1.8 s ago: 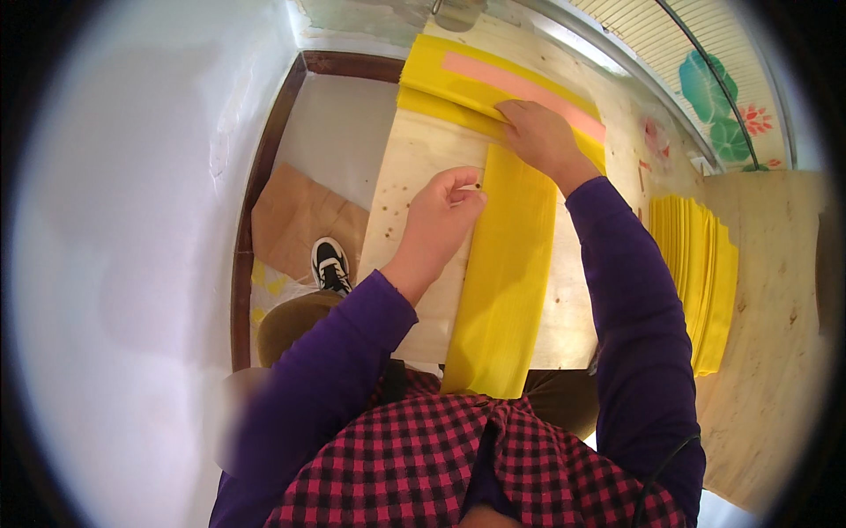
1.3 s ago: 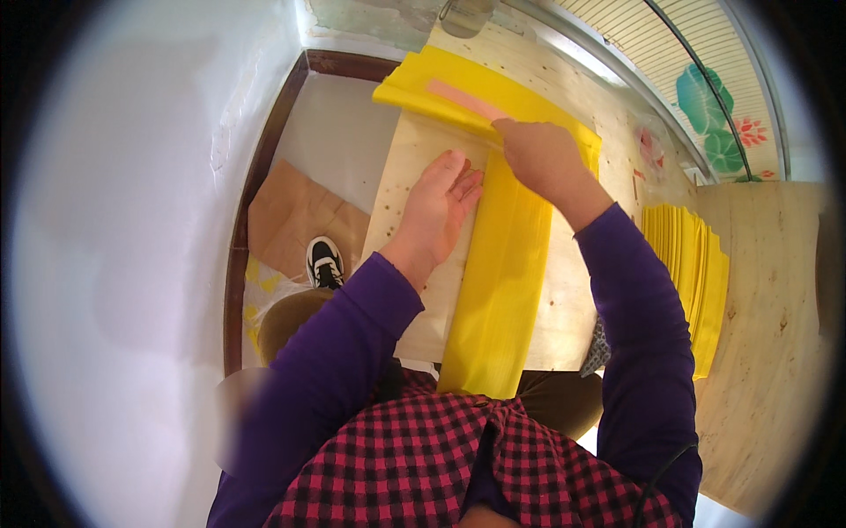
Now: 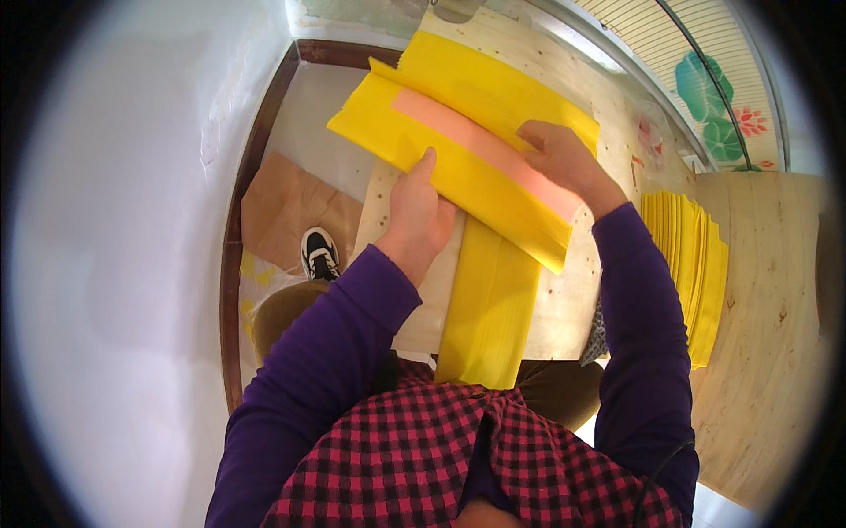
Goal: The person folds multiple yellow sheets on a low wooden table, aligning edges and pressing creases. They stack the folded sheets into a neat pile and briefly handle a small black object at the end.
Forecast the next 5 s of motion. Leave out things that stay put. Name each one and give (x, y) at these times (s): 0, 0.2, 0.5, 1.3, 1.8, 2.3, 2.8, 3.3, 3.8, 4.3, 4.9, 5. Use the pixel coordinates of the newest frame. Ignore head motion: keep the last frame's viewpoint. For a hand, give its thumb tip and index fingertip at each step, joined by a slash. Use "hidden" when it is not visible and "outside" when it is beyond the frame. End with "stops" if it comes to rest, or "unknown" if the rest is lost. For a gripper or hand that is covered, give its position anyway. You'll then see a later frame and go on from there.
folded yellow sheets with pink strip: (463, 162) (459, 164) (461, 164) (475, 147) (509, 171) (605, 231) (576, 327) (494, 290) (496, 290) (498, 292) (502, 291) (503, 285)
left hand: (430, 148)/(437, 135) (430, 149)/(437, 135) (425, 152)/(433, 138) (429, 137)/(446, 123) (443, 128)/(470, 109) (307, 115)/(388, 87) (522, 362)/(529, 333) (470, 323)/(478, 309) (472, 326)/(480, 314) (473, 323)/(476, 294) (469, 276)/(475, 260) (471, 275)/(477, 255)
right hand: (523, 157)/(524, 140) (510, 168)/(514, 156) (507, 150)/(509, 138) (513, 131)/(531, 124) (552, 142)/(543, 142) (672, 229)/(663, 206) (577, 271)/(557, 261) (472, 258)/(448, 248) (541, 320)/(543, 305) (511, 334)/(510, 316) stops

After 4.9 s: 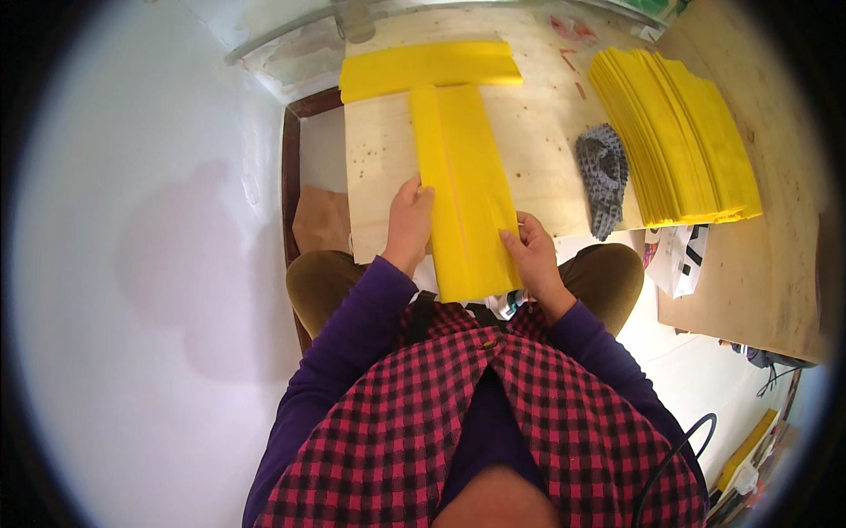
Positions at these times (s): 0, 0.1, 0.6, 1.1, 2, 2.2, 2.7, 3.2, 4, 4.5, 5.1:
plain folded yellow sheets: (430, 65) (430, 65) (430, 65) (430, 65) (416, 65) (409, 59) (381, 121) (408, 165) (411, 162) (457, 167) (534, 132)
left hand: (432, 186)/(439, 177) (434, 186)/(438, 173) (433, 191)/(420, 173) (440, 204)/(427, 174) (441, 184)/(433, 157) (432, 175)/(421, 148) (376, 146)/(412, 133) (379, 157)/(399, 146) (369, 155)/(396, 145) (409, 145)/(441, 135) (452, 157)/(478, 142)
right hand: (503, 231)/(504, 214) (503, 231)/(503, 215) (501, 229)/(503, 212) (531, 188)/(534, 170) (500, 62)/(491, 59) (498, 46)/(488, 44) (485, 145)/(478, 142) (470, 141)/(473, 132) (459, 153)/(458, 158) (505, 181)/(491, 165) (590, 162)/(577, 143)

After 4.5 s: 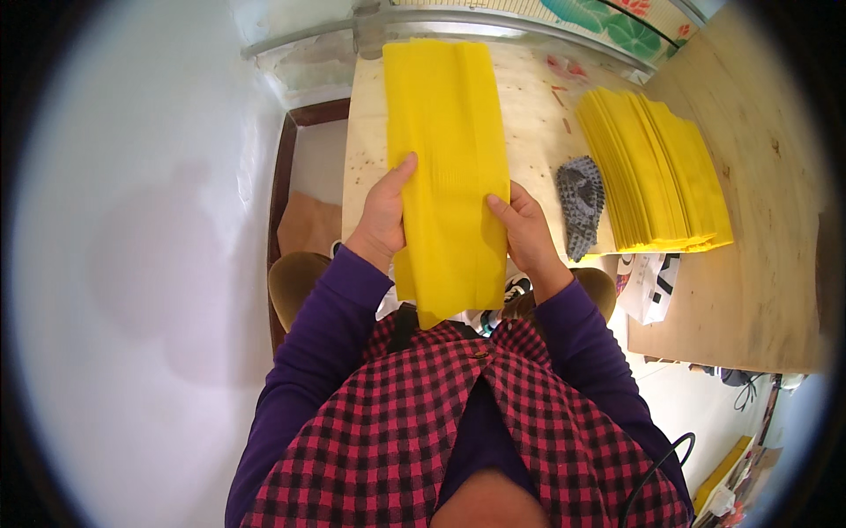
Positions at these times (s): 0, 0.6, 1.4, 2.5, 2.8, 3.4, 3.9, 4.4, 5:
folded yellow sheets with pink strip: (449, 200) (449, 200) (439, 200) (448, 174) (451, 193) (428, 205) hidden hidden hidden
plain folded yellow sheets: (449, 178) (523, 151) (559, 188) (479, 250) (485, 226) (428, 199) (430, 197) (439, 201) (445, 198)
left hand: (411, 154)/(438, 149) (448, 167)/(471, 158) (403, 267)/(400, 267) (434, 248)/(441, 240) (415, 224)/(438, 233) (442, 257)/(439, 254) (436, 256)/(426, 253) (433, 259)/(416, 249) (424, 193)/(399, 165)
right hand: (490, 196)/(479, 181) (568, 181)/(558, 165) (629, 224)/(621, 208) (577, 227)/(567, 217) (521, 171)/(507, 171) (429, 170)/(428, 180) (427, 171)/(413, 180) (423, 192)/(424, 159) (477, 223)/(493, 197)

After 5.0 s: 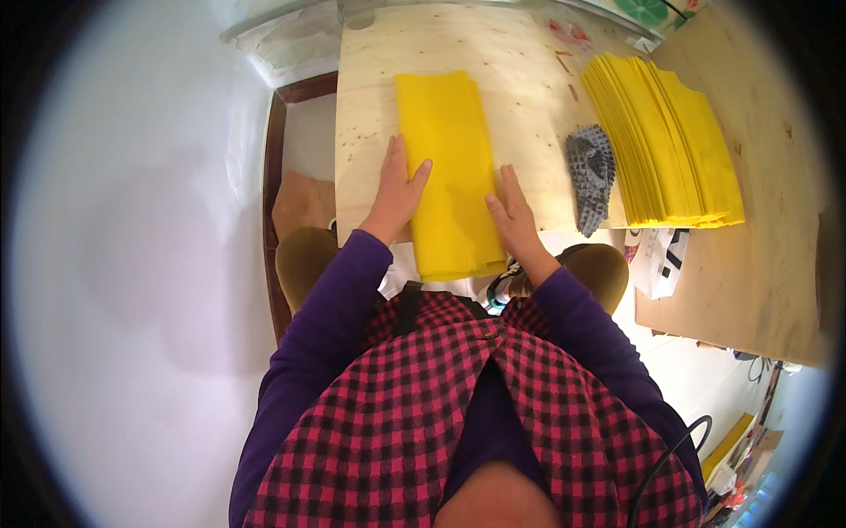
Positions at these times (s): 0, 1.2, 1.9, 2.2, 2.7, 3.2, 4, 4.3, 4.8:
plain folded yellow sheets: (452, 172) (461, 173) (472, 173) (499, 165) (518, 165) (526, 171) (527, 178) (542, 188) (579, 155)
gray checkered cloth: (591, 172) (591, 172) (591, 172) (591, 172) (591, 172) (582, 164) (549, 42) stops
left hand: (428, 166)/(400, 137) (404, 172)/(388, 154) (421, 240)/(437, 240) (448, 219)/(459, 222) (470, 207)/(479, 206) (490, 191)/(491, 184) (493, 214)/(494, 198) (502, 216)/(504, 203) (542, 195)/(535, 171)
right hand: (487, 197)/(503, 169) (497, 208)/(503, 210) (486, 244)/(475, 246) (511, 230)/(498, 232) (530, 223)/(519, 225) (583, 196)/(595, 183) (590, 83)/(585, 85) (569, 188)/(541, 199) (575, 170)/(572, 146)

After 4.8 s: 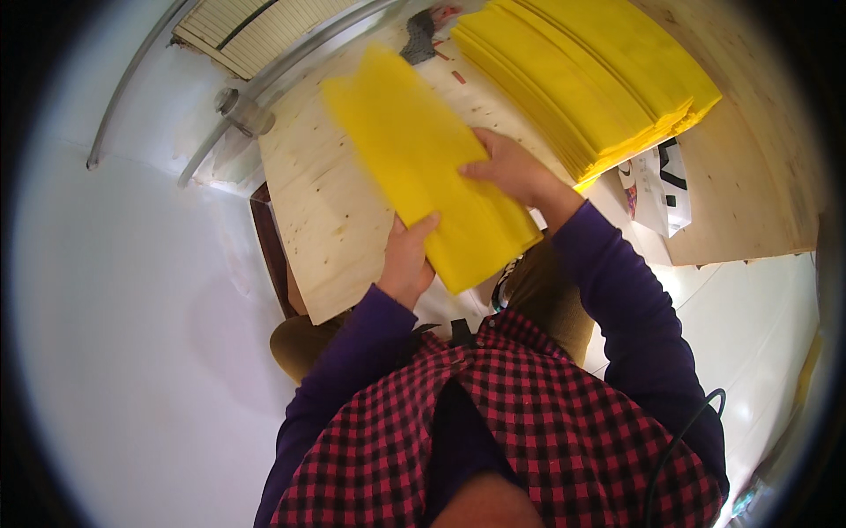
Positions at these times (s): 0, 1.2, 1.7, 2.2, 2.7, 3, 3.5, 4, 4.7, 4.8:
plain folded yellow sheets: (428, 165) (489, 131) stops
left hand: (436, 215)/(429, 191) (492, 129)/(476, 116) (524, 119)/(532, 141) (520, 111)/(546, 133) (516, 103)/(548, 125) (517, 99)/(549, 125) (517, 89)/(541, 114) (495, 70)/(499, 74) (560, 65)/(561, 50) (560, 65)/(561, 49)
right hand: (460, 170)/(453, 146) (617, 176)/(593, 174) (614, 172)/(590, 172) (611, 174)/(592, 175) (617, 171)/(579, 172) (628, 162)/(589, 138) (584, 142)/(575, 127) (570, 123)/(568, 118) (536, 113)/(537, 100) (534, 115)/(535, 104)

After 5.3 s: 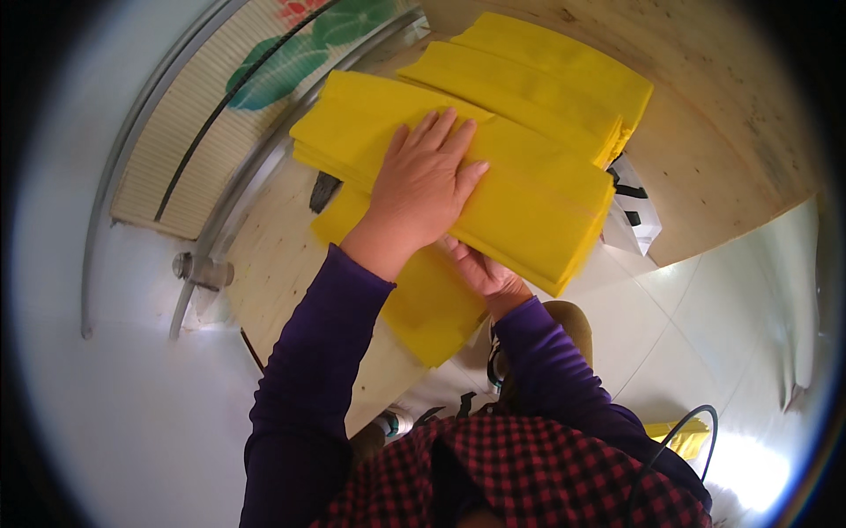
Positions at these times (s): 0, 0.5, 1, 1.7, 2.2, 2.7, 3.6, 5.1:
thick stack of folded yellow sheets: (460, 178) (475, 150) (312, 198) (369, 302) (419, 337) (455, 313) (447, 286) (413, 241)
left hand: (478, 161)/(467, 120) (456, 161)/(411, 133) (203, 241)/(204, 231) (315, 283)/(302, 266) (330, 397)/(314, 353) (330, 346)/(390, 324) (350, 311)/(367, 278) (365, 273)/(352, 253)
right hand: (488, 210)/(474, 197) (463, 191)/(453, 155) (334, 210)/(295, 186) (390, 262)/(352, 268) (491, 310)/(458, 310) (498, 379)/(479, 374) (507, 368)/(495, 361) (414, 175)/(408, 203)

